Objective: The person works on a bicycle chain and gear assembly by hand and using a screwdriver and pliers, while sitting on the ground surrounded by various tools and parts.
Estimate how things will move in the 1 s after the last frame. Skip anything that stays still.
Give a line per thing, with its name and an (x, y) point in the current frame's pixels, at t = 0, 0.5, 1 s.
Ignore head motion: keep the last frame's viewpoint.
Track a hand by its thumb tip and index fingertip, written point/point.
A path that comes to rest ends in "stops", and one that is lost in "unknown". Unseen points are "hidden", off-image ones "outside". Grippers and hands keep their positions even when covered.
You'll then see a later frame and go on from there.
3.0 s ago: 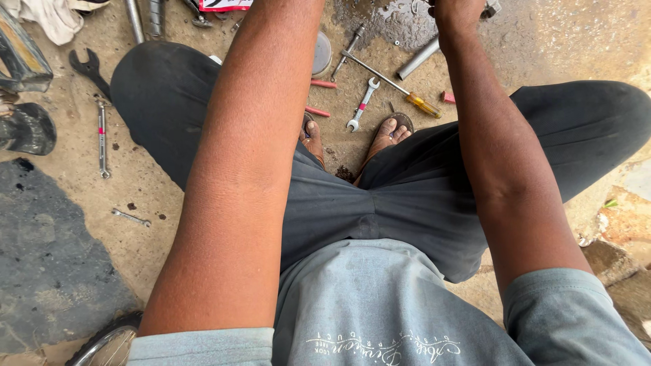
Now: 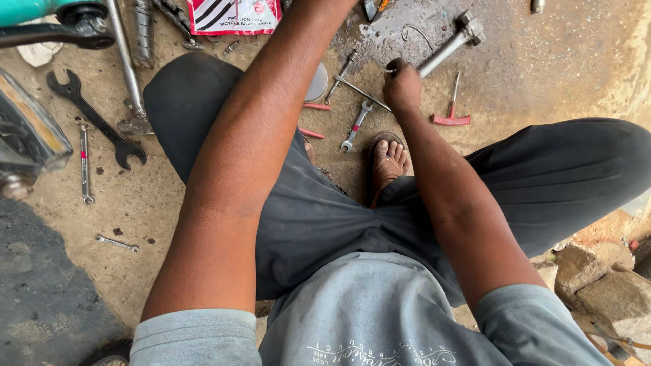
right hand: (388, 74)/(389, 68) (350, 116)/(341, 108) (397, 81)/(401, 76)

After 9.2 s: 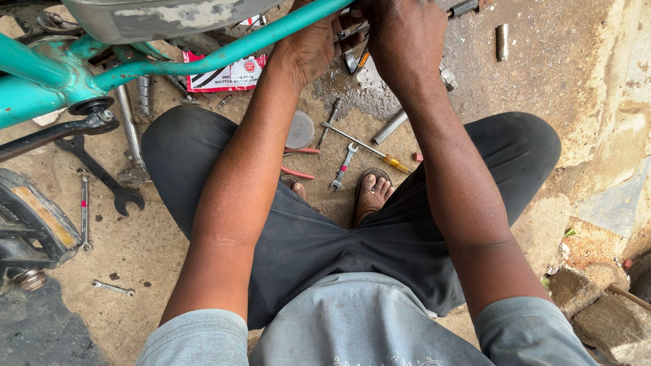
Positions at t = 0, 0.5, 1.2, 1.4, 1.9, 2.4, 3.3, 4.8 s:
long screwdriver with yellow handle: (367, 146) (367, 146) (367, 146) (367, 146) (371, 149) (363, 120) (405, 192) (418, 163)
left hand: outside/(357, 1) outside/(356, 2) (352, 11)/(359, 21) (359, 22)/(349, 32) (383, 24)/(377, 18) outside outside (334, 7)/outside
right hand: (369, 7)/(365, 6) (367, 5)/(364, 3) (372, 9)/(367, 7) (371, 5)/(373, 2) (349, 128)/(351, 111) (369, 77)/(367, 70) (406, 202)/(420, 176) (437, 180)/(439, 151)

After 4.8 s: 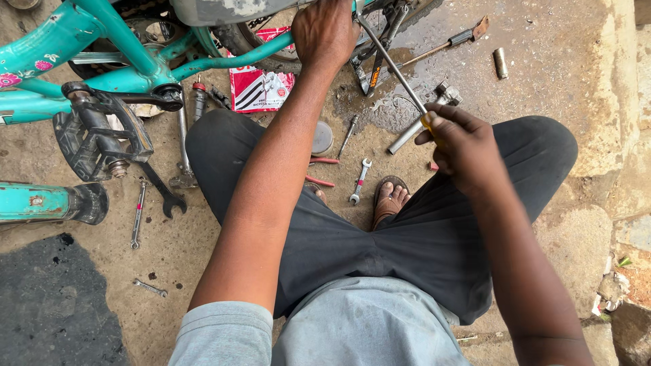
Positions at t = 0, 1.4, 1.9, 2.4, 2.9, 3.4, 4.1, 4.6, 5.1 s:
left hand: (349, 21)/(341, 3) (347, 20)/(342, 12) (354, 24)/(345, 15) (351, 24)/(344, 17) (351, 23)/(342, 14) (355, 27)/(346, 18) (354, 23)/(348, 21) (354, 26)/(347, 25) (358, 27)/(351, 28)
right hand: (432, 123)/(432, 103) (424, 132)/(437, 114) (432, 125)/(444, 111) (423, 132)/(425, 121) (427, 128)/(437, 113) (431, 129)/(443, 116) (428, 134)/(442, 119) (433, 131)/(439, 118) (428, 135)/(431, 124)

